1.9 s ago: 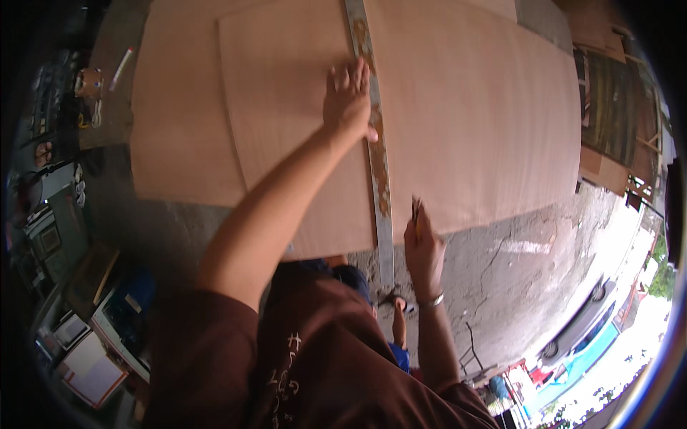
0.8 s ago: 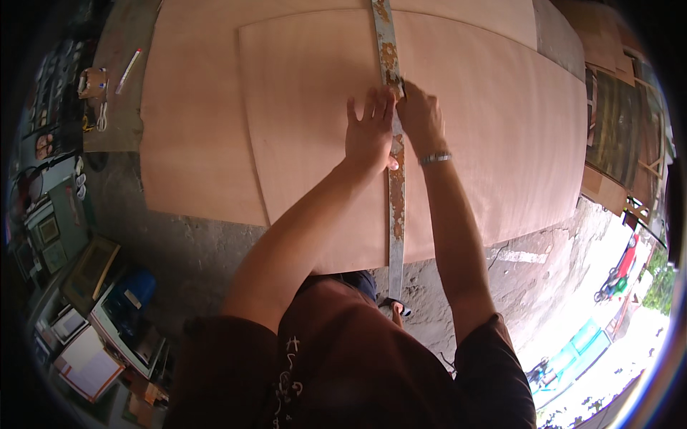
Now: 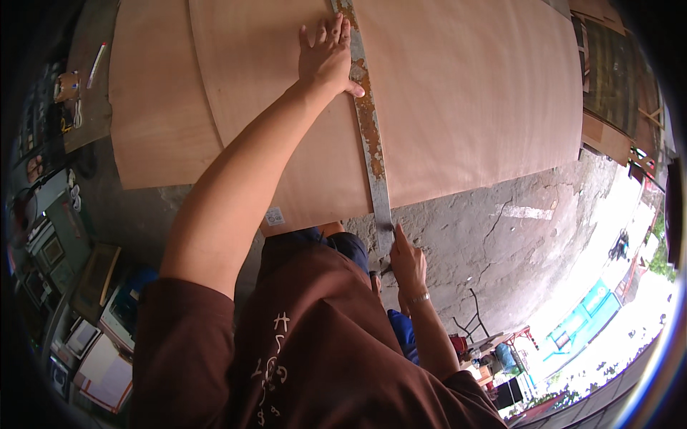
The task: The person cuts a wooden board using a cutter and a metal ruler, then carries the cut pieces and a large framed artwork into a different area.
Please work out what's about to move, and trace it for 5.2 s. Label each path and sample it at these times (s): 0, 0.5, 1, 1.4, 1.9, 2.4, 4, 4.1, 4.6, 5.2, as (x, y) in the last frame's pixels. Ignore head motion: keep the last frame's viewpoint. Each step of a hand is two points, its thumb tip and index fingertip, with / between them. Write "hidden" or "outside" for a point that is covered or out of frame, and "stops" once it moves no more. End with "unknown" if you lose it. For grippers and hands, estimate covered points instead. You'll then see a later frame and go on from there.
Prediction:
yellow utility cutter: (394, 238) outside outside (370, 59) (393, 229) outside outside outside outside (494, 334)
left hand: (355, 91)/(345, 20) (362, 99)/(347, 25) (365, 103)/(349, 27) (361, 98)/(348, 25) (356, 89)/(344, 20) (287, 242)/(285, 235) (372, 340)/(351, 337) (373, 340)/(351, 338) (371, 343)/(342, 343) (353, 301)/(352, 330)
right hand: (398, 239)/(401, 219) outside outside (372, 68)/(369, 51) (398, 235)/(402, 217) (306, 402)/(309, 419) (300, 422)/outside (299, 418)/outside (291, 420)/outside (475, 332)/(482, 324)

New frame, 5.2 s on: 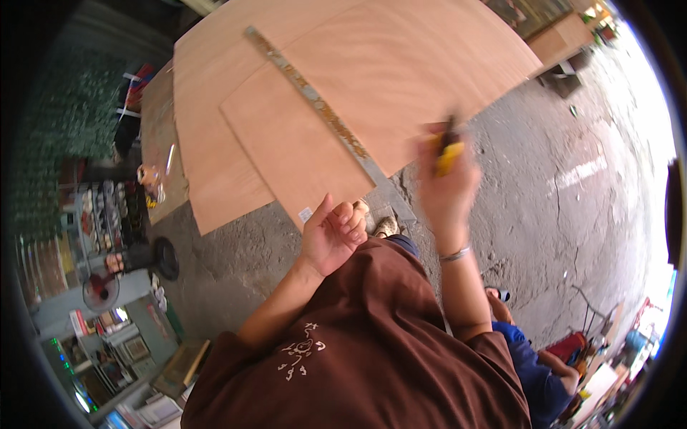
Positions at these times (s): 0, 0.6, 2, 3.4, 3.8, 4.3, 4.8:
yellow utility cutter: (448, 152) (402, 199) (456, 86) (323, 157) (218, 222) (218, 225) (225, 222)
long rusty metal ruler: (315, 100) (318, 98) (333, 46) (249, 84) stops
large plywood sheet: (386, 70) (386, 70) (366, 75) (268, 124) (244, 149) (241, 153) (241, 153)
rectangular plywood piece with sticker: (290, 145) (290, 145) (315, 175) (294, 233) (291, 245) (282, 247) (288, 244)
left hand: (329, 195)/(339, 224) (312, 184)/(313, 185) (319, 248)/(329, 254) (346, 277)/(353, 275) (273, 290)/(282, 294) stops
right hand: (408, 149)/(417, 145) (395, 203)/(403, 193) (448, 92)/(454, 87) (327, 162)/(322, 157) (222, 223)/(220, 217) (218, 228)/(218, 222) (226, 224)/(230, 217)

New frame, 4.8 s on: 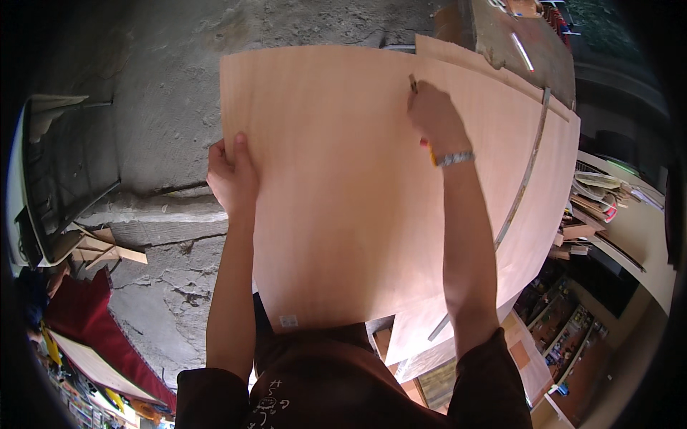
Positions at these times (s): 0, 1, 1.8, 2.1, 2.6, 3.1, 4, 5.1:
yellow utility cutter: (415, 90) hidden (414, 68) (416, 79) (410, 132) (375, 354) (412, 73) hidden
rectangular plywood piece with sticker: (322, 180) (322, 187) (319, 182) (320, 181) (320, 187) (319, 192) stops
left hand: (241, 136)/(234, 146) (240, 126)/(223, 135) (242, 128)/(232, 138) (242, 129)/(232, 139) (241, 129)/(233, 139) (242, 128)/(232, 136) (242, 135)/(233, 145) (240, 136)/(229, 145)
right hand: (412, 92)/(417, 102) (387, 346)/(393, 346) (411, 72)/(416, 73) (413, 73)/(415, 76) (406, 139)/(409, 144) (377, 341)/(384, 340) (408, 78)/(412, 79) (382, 355)/(388, 356)

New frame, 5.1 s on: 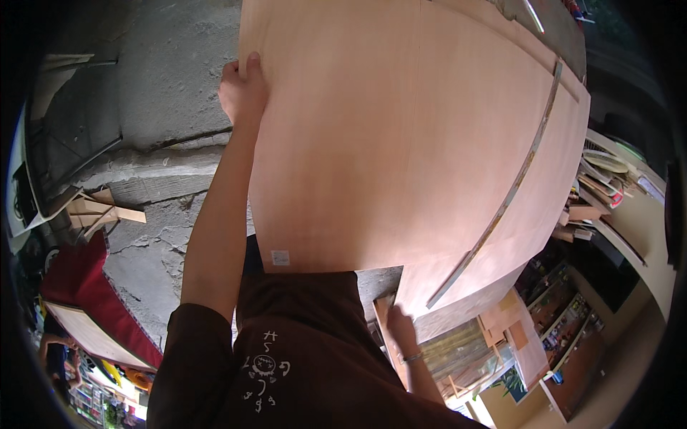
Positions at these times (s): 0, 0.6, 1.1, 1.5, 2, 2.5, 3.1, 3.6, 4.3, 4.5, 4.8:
yellow utility cutter: hidden (426, 15) (427, 12) (438, 62) (435, 43) (432, 24) (427, 14) (408, 194) (450, 86) (431, 14) (430, 12)
left hand: (256, 57)/(242, 70) (257, 57)/(246, 71) (258, 57)/(248, 71) (260, 58)/(248, 72) (257, 54)/(245, 67) (261, 57)/(249, 70) (258, 59)/(249, 72) (261, 56)/(249, 69) (246, 63)/(234, 76) (243, 96)/(243, 116) (249, 99)/(250, 122)
right hand: (387, 311)/(393, 313) (424, 20)/(428, 23) (425, 22)/(430, 23) (424, 47)/(426, 56) (382, 326)/(387, 326) (428, 32)/(436, 37) (424, 20)/(429, 24) (403, 202)/(410, 205) (438, 99)/(445, 104) (428, 24)/(433, 25) (427, 19)/(432, 21)

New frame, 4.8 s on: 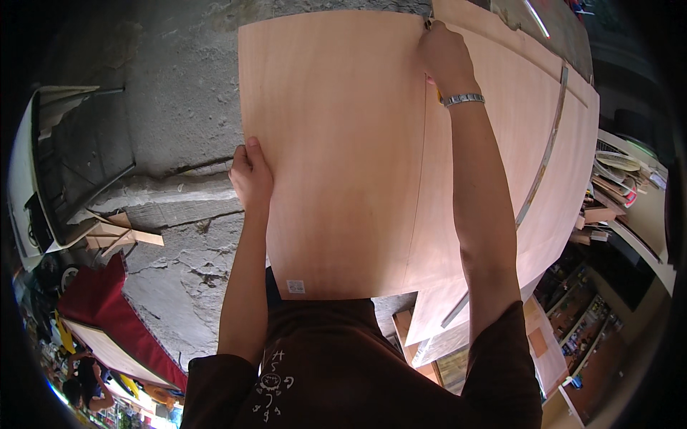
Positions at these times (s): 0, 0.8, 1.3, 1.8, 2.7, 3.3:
yellow utility cutter: (429, 30) (411, 253) (404, 330) (507, 233) (501, 213) (421, 230)
rectangular plywood piece with sticker: (336, 148) (334, 151) (335, 150) (332, 161) (336, 174) (333, 176)
left hand: (253, 137)/(257, 158) (267, 135)/(261, 155) (268, 132)/(262, 152) (263, 148)/(266, 143) (265, 196)/(269, 192) (268, 193)/(271, 197)
right hand: (428, 37)/(433, 37) (409, 258)/(416, 261) (412, 323)/(415, 323) (471, 220)/(494, 211) (490, 213)/(499, 206) (414, 227)/(424, 223)

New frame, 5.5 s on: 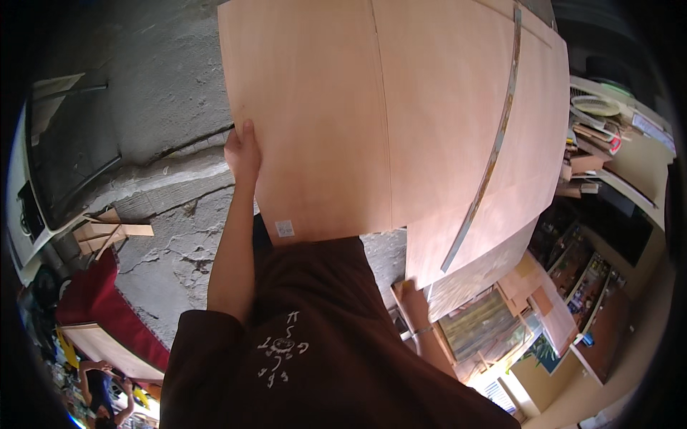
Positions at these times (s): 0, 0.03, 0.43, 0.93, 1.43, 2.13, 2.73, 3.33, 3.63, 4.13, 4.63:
rectangular plywood piece with sticker: (311, 113) (307, 111) (295, 107) (293, 115) (252, 121) (132, 16) outside (473, 49) (496, 45) (461, 42) (460, 39)
left hand: (244, 122)/(246, 132) (242, 123)/(243, 132) (231, 134)/(235, 137) (231, 148)/(231, 155) (201, 162)/(193, 173) (34, 184)/(47, 155) outside outside outside outside outside
right hand: (405, 272)/(411, 270) (412, 265)/(419, 263) (394, 187)/(413, 162) (338, 208)/(360, 167) (359, 209)/(363, 192) (418, 156)/(407, 149) (465, 118)/(442, 122) (470, 120)/(449, 113) (497, 88)/(480, 82) (458, 84)/(444, 86) (450, 215)/(460, 223)

